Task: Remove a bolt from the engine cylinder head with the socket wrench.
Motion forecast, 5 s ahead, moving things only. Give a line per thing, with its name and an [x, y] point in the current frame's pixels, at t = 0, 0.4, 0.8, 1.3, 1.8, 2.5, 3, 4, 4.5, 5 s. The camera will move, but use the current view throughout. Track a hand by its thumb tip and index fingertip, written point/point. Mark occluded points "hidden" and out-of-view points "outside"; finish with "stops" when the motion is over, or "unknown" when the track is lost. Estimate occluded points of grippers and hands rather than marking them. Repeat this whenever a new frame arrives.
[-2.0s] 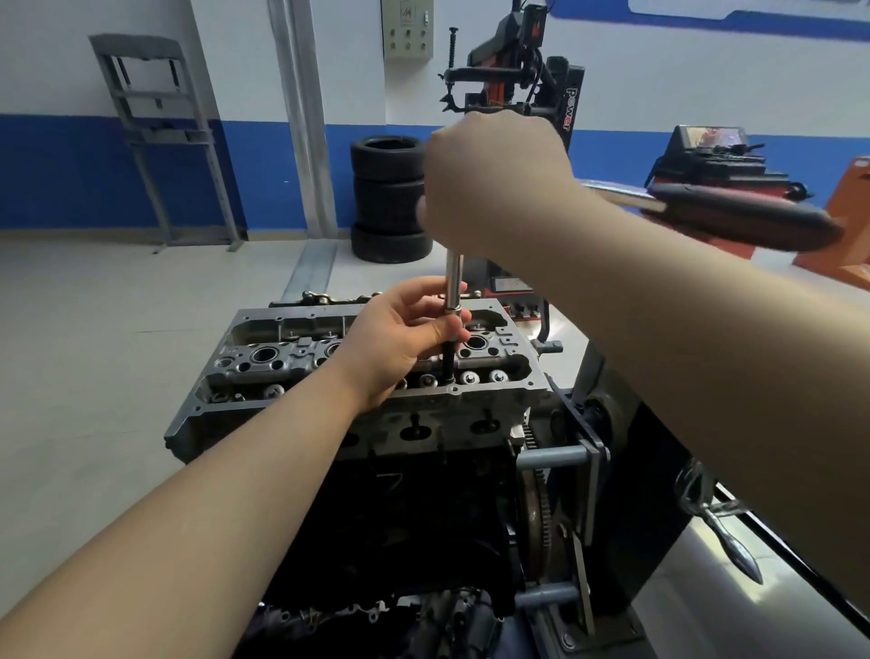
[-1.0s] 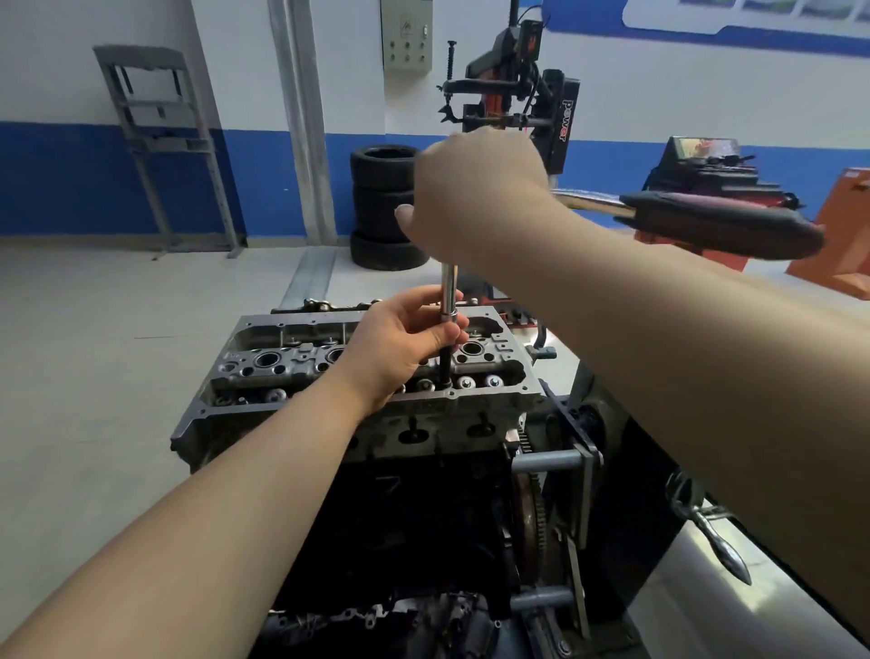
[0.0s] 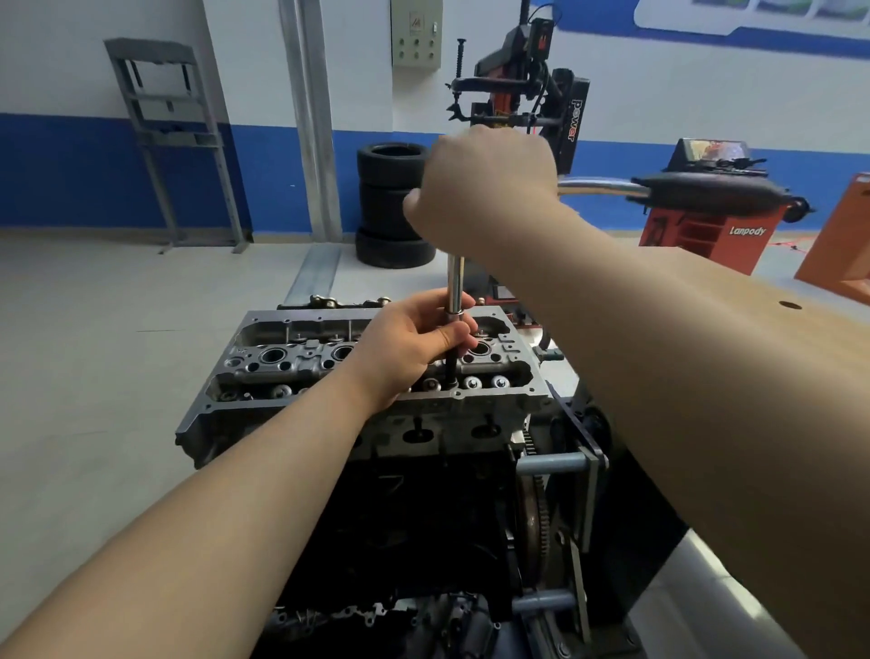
ratchet wrench with black grip: [618, 189] [535, 177] [599, 176] [606, 182] [607, 177] [569, 181] [553, 179] [560, 180] [576, 181] [578, 180]
left hand: [458, 332]/[467, 313] [463, 330]/[476, 306] [462, 327]/[474, 296] [462, 328]/[471, 308] [456, 325]/[465, 304] [469, 331]/[481, 305] [461, 323]/[476, 305] [460, 323]/[471, 301] [461, 328]/[473, 300] [467, 327]/[477, 306]
right hand: [430, 183]/[453, 195] [434, 182]/[456, 206] [407, 192]/[450, 198] [413, 185]/[445, 195] [415, 183]/[454, 195] [446, 178]/[464, 195] [442, 180]/[461, 193] [443, 188]/[454, 195] [439, 175]/[460, 193] [441, 177]/[469, 196]

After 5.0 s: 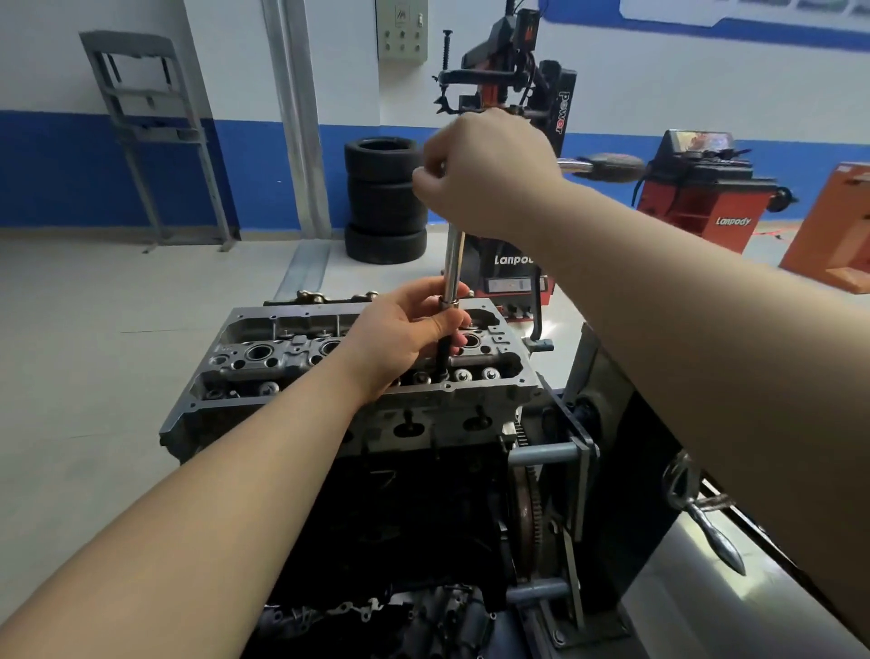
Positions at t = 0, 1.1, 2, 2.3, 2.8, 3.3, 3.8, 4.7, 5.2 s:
ratchet wrench with black grip: [564, 167] [614, 186] [572, 173] [584, 163] [590, 161] [600, 160] [591, 157] [639, 180] [617, 174]
left hand: [456, 319]/[466, 297] [458, 322]/[462, 301] [454, 321]/[466, 304] [450, 318]/[464, 298] [450, 314]/[465, 296] [452, 309]/[468, 301] [450, 311]/[463, 305] [466, 276]/[462, 266] [465, 252]/[468, 281]
right hand: [427, 166]/[455, 185] [431, 175]/[457, 180] [435, 164]/[456, 184] [410, 169]/[436, 181] [398, 172]/[434, 178] [402, 173]/[437, 176] [393, 167]/[435, 174] [429, 176]/[449, 176] [424, 166]/[448, 171]

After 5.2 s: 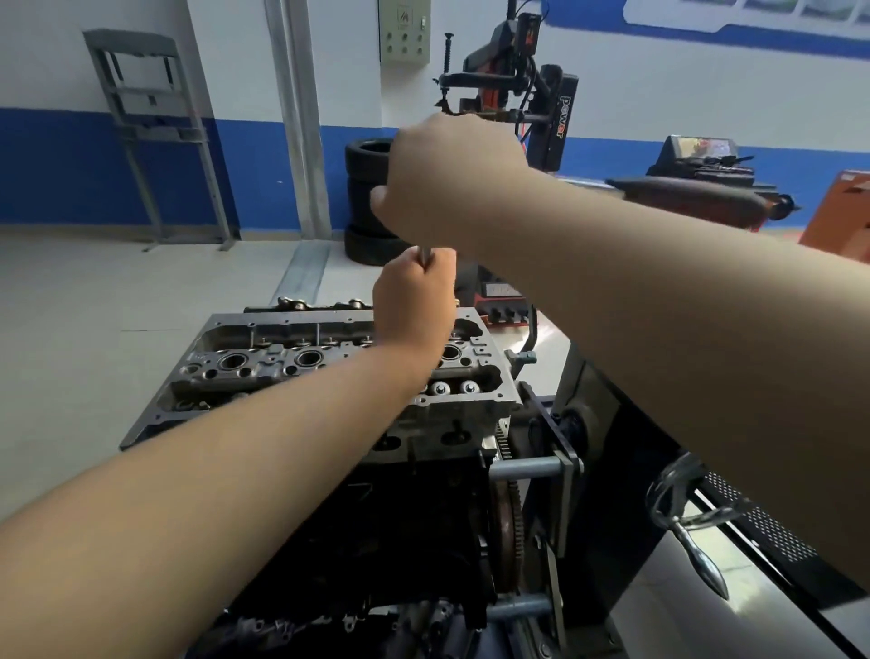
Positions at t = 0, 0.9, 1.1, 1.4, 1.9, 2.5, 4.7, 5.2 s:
ratchet wrench with black grip: [595, 187] [516, 170] [593, 187] [512, 158] [535, 160] [504, 157] hidden hidden
left hand: [443, 263]/[445, 293] [466, 279]/[441, 320] [422, 270]/[449, 308] [469, 269]/[453, 302] [462, 275]/[464, 300] [474, 269]/[468, 313] [430, 389]/[446, 383] [432, 386]/[435, 381]
right hand: [399, 175]/[421, 181] [377, 160]/[419, 192] [388, 180]/[408, 183] [363, 160]/[407, 197] [354, 165]/[403, 200] [380, 177]/[428, 205] unknown

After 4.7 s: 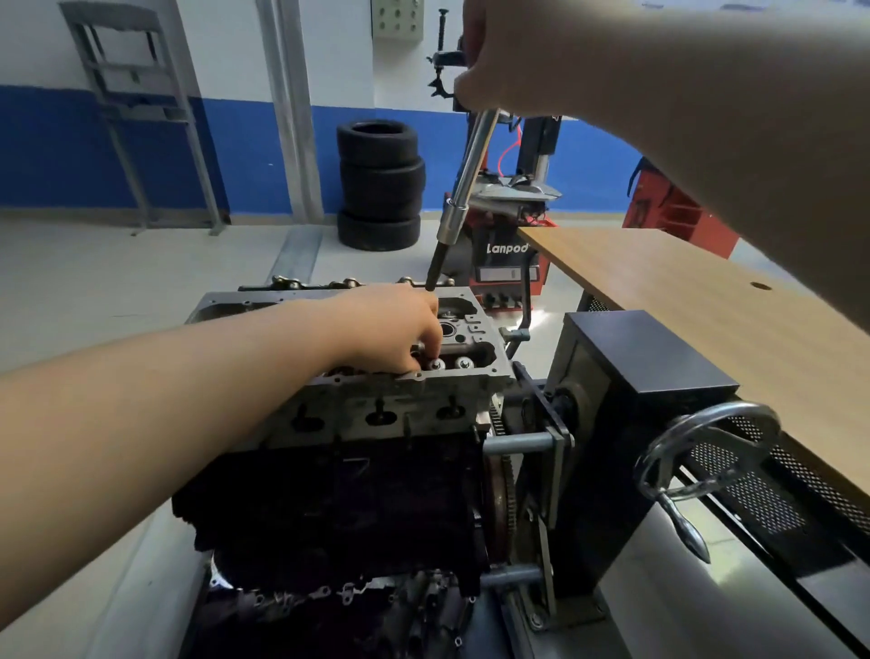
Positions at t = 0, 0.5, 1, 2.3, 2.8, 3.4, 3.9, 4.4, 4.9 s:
ratchet wrench with black grip: hidden hidden hidden hidden hidden hidden [419, 151] [564, 149] [598, 164]
chrome extension bar with bit socket: hidden hidden [417, 233] [423, 267] stops
left hand: [424, 366]/[441, 360] [427, 363]/[429, 358] [416, 323]/[391, 325] [422, 311]/[433, 287] [421, 308]/[432, 282] [422, 300]/[429, 279] [460, 216]/[443, 251] [442, 229]/[450, 249] [445, 254]/[438, 243]

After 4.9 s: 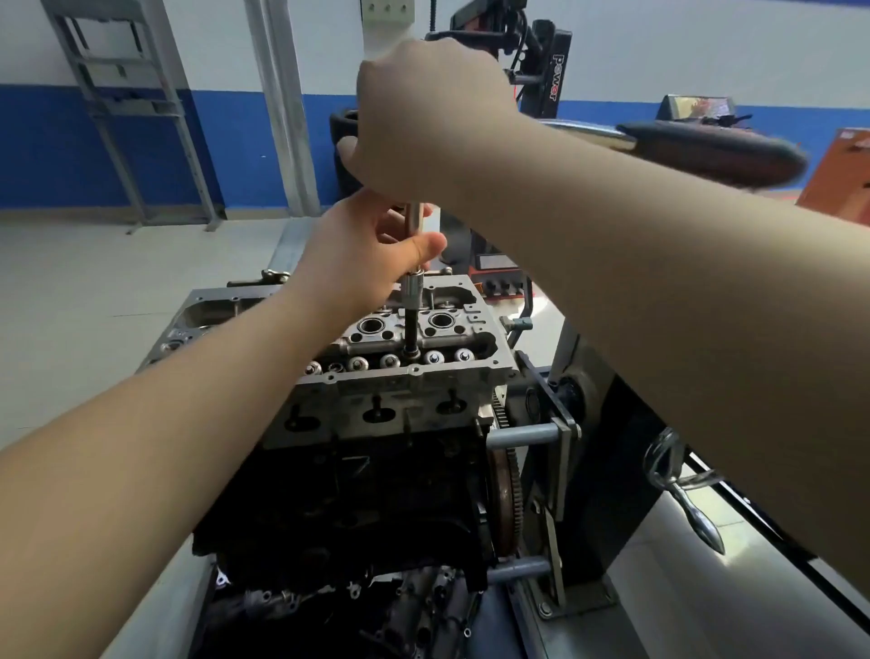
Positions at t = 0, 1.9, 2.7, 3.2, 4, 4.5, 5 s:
chrome extension bar with bit socket: [413, 255] hidden hidden hidden hidden hidden [462, 225]

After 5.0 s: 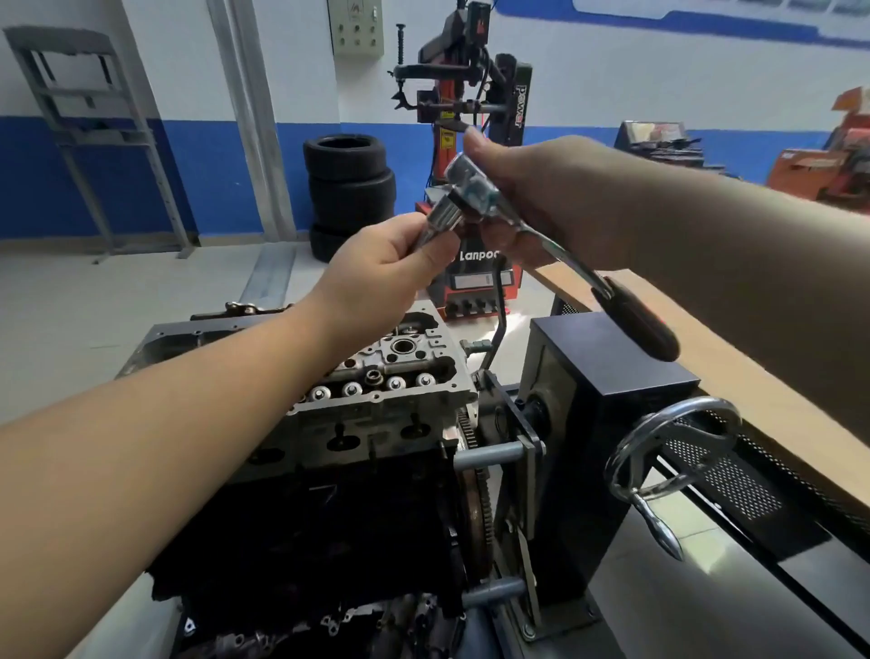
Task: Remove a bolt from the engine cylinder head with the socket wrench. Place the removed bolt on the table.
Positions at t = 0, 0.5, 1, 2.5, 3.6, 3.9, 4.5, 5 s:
ratchet wrench with black grip: hidden [652, 334] [641, 344] [639, 367] stops
chrome extension bar with bit socket: [412, 258] [350, 261] [347, 278] [376, 277] [374, 275] [378, 276] [367, 275] [370, 273]
left hand: [449, 235]/[440, 265] [376, 168]/[386, 209] [351, 175]/[372, 217] [385, 265]/[389, 232] [385, 286]/[386, 252] [396, 281]/[396, 255] [384, 266]/[363, 257] [396, 272]/[373, 246]

